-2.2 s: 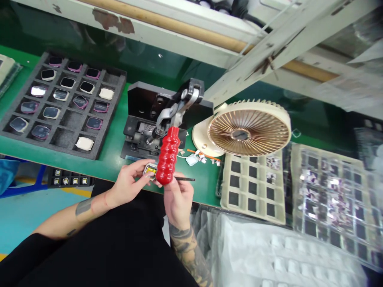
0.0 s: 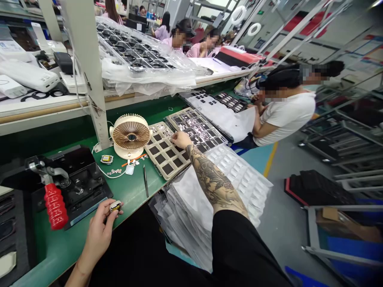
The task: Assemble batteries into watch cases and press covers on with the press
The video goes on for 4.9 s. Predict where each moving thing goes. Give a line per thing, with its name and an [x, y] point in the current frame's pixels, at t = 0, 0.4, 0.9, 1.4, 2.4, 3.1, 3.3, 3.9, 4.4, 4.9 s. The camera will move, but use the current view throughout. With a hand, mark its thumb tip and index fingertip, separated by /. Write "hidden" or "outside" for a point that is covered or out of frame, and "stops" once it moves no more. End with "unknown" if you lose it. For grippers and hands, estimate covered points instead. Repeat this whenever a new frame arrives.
silver watch case with battery: [116, 206] [114, 209] [111, 206] [96, 206] [139, 201] [101, 205] [69, 220] [72, 214] [69, 222] [65, 229]
white watch back cover: hidden hidden hidden hidden [223, 199] [112, 204] [75, 219] [71, 212] [68, 220] [64, 228]
left hand: [116, 209]/[115, 201] [116, 209]/[114, 201] [118, 211]/[119, 207] [112, 210]/[114, 206] [127, 211]/[125, 203] [108, 210]/[110, 196] [91, 217]/[94, 203] [91, 215]/[95, 200] [87, 215]/[93, 206] [86, 220]/[93, 211]
right hand: [170, 139]/[172, 139] [167, 138]/[170, 137] [163, 171]/[161, 166] [113, 206]/[108, 203] [220, 202]/[218, 194] [124, 211]/[122, 203] [101, 219]/[92, 214] [99, 207]/[95, 206] [93, 215]/[91, 213] [92, 218]/[90, 218]

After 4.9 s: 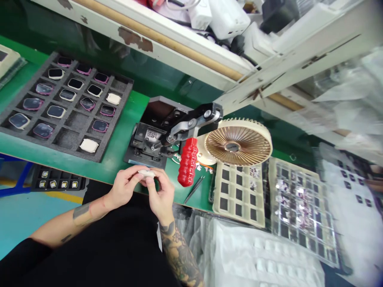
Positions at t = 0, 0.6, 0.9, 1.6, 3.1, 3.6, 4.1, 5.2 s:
silver watch case with battery: [146, 175] [130, 162] [123, 165] [128, 156] [123, 153] hidden hidden hidden
black tweezers: [194, 189] [194, 189] [194, 189] [194, 189] [194, 189] [194, 189] [194, 189] [187, 178]
white watch back cover: [146, 173] [130, 161] [123, 164] [128, 156] [123, 152] hidden hidden hidden
red press lever handle: [188, 162] [194, 159] [207, 138] [247, 74] [262, 46] [178, 164] stops
assembled white watch case: hidden hidden [147, 149] [154, 157] [63, 135] [67, 137] [70, 138] [70, 138]
purple watch case with battery: [100, 126] [100, 126] [100, 126] [100, 126] [100, 126] [100, 125] [140, 169] [155, 170]
left hand: [144, 174]/[149, 171] [135, 164]/[137, 154] [136, 174]/[133, 163] [137, 164]/[140, 152] [73, 137]/[80, 128] [101, 128]/[101, 124] [143, 167]/[143, 155] [158, 174]/[158, 161]
right hand: [149, 176]/[146, 174] [171, 178]/[179, 149] unknown

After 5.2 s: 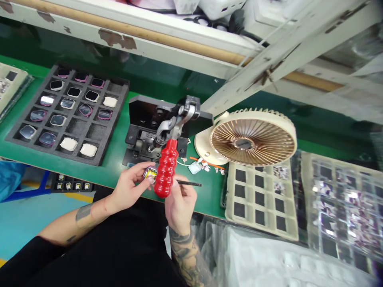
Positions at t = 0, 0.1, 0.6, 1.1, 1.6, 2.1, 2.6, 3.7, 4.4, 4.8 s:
black tweezers: [187, 183] [187, 199] [234, 210] [239, 158] [205, 187] stops
purple watch case with battery: [150, 174] [150, 173] [153, 178] [157, 183] [165, 183] [165, 182] [164, 186] [160, 183] [161, 189] [162, 187]
thin adhesive liner ring: hidden [149, 182] [180, 195] [301, 144] [301, 144] [301, 144] [301, 144] [301, 144] hidden hidden
left hand: [154, 178]/[155, 164] [154, 176]/[155, 163] [157, 175]/[157, 165] [157, 186]/[159, 176] [167, 187]/[169, 177] [165, 187]/[165, 179] [168, 190]/[170, 188] [163, 186]/[164, 186] [162, 195]/[164, 184] [162, 190]/[163, 174]
right hand: [170, 183]/[166, 180] [171, 190]/[169, 186] [224, 203]/[222, 202] [236, 157]/[238, 146] [201, 189]/[209, 180] [211, 169]/[209, 164] [173, 186]/[173, 182] [163, 191]/[165, 179] outside outside

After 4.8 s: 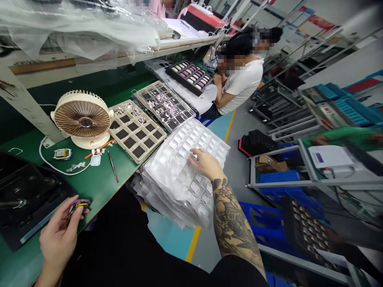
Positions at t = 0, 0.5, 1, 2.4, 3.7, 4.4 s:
purple watch case with battery: [80, 206] [94, 200] [93, 202] [88, 203] stops
stack of clear plastic cover trays: [189, 166] [189, 166] [189, 166] [190, 163] [198, 166] [197, 167]
left hand: [83, 207]/[75, 195] [92, 204]/[94, 189] [97, 204]/[96, 191] [147, 222]/[148, 209] [177, 190]/[179, 181] [173, 192]/[178, 184]
right hand: [190, 158]/[190, 152] [194, 155]/[194, 150] [192, 154]/[191, 152] [221, 190]/[214, 192] [192, 209]/[193, 199] unknown

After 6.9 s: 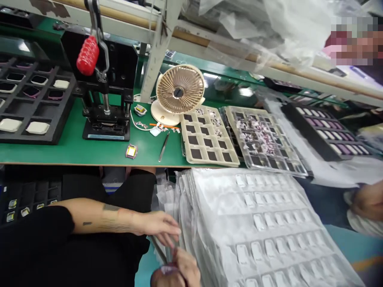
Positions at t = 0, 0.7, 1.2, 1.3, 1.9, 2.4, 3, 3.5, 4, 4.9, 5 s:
red press lever handle: [88, 55] [88, 55] [88, 55] [88, 55] [88, 55] [88, 55] [88, 55] [109, 76] outside outside outside
purple watch case with battery: [131, 151] [149, 142] [132, 157] [131, 158] [124, 148] [130, 137] [131, 142] [112, 137] [96, 134] [112, 141] [112, 142]
purple watch back cover: hidden [180, 145] [162, 140] [159, 139] [147, 129] [138, 129] [130, 132] [108, 129] [89, 126] [109, 131] [111, 134]
left hand: [184, 229]/[180, 233] [144, 135]/[148, 136] [132, 149]/[133, 147] [132, 149]/[131, 148] [128, 143]/[129, 136] [127, 127]/[132, 127] [127, 131]/[133, 126] [105, 126]/[112, 123] [94, 130]/[92, 128] [112, 143]/[107, 125] [115, 145]/[111, 127]
right hand: [160, 252]/[161, 243] [173, 136]/[173, 137] [161, 140]/[166, 137] [158, 140]/[163, 137] [147, 135]/[150, 126] [139, 137]/[139, 125] [135, 137]/[138, 124] [124, 113]/[125, 105] [106, 49]/[119, 12] [113, 134]/[109, 139] [117, 136]/[113, 141]

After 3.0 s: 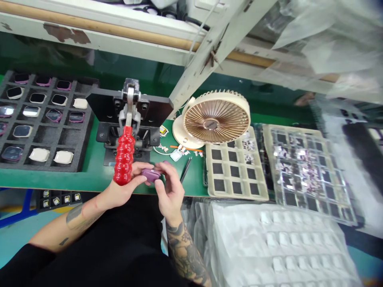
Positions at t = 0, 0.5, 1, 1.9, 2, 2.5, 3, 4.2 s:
red press lever handle: [124, 156] [148, 157] [221, 46] [105, 24] [105, 24] [105, 24] [105, 24] hidden
purple watch case with battery: [150, 177] [130, 169] [115, 166] [130, 171] [131, 172] [145, 169] [133, 165] [149, 176]
purple watch back cover: [151, 175] [128, 167] [109, 164] [128, 169] [130, 171] [148, 169] [136, 165] [154, 177]
left hand: [147, 176]/[153, 165] [125, 167]/[131, 157] [115, 174]/[111, 164] [132, 182]/[126, 164] [134, 182]/[130, 166] [145, 176]/[144, 164] [139, 174]/[133, 156] [156, 178]/[157, 176]
right hand: [156, 179]/[159, 165] [148, 170]/[148, 157] [137, 163]/[154, 105] [132, 174]/[129, 176] [136, 175]/[133, 178] [154, 173]/[149, 171] [178, 167]/[171, 167] [179, 169]/[175, 160]

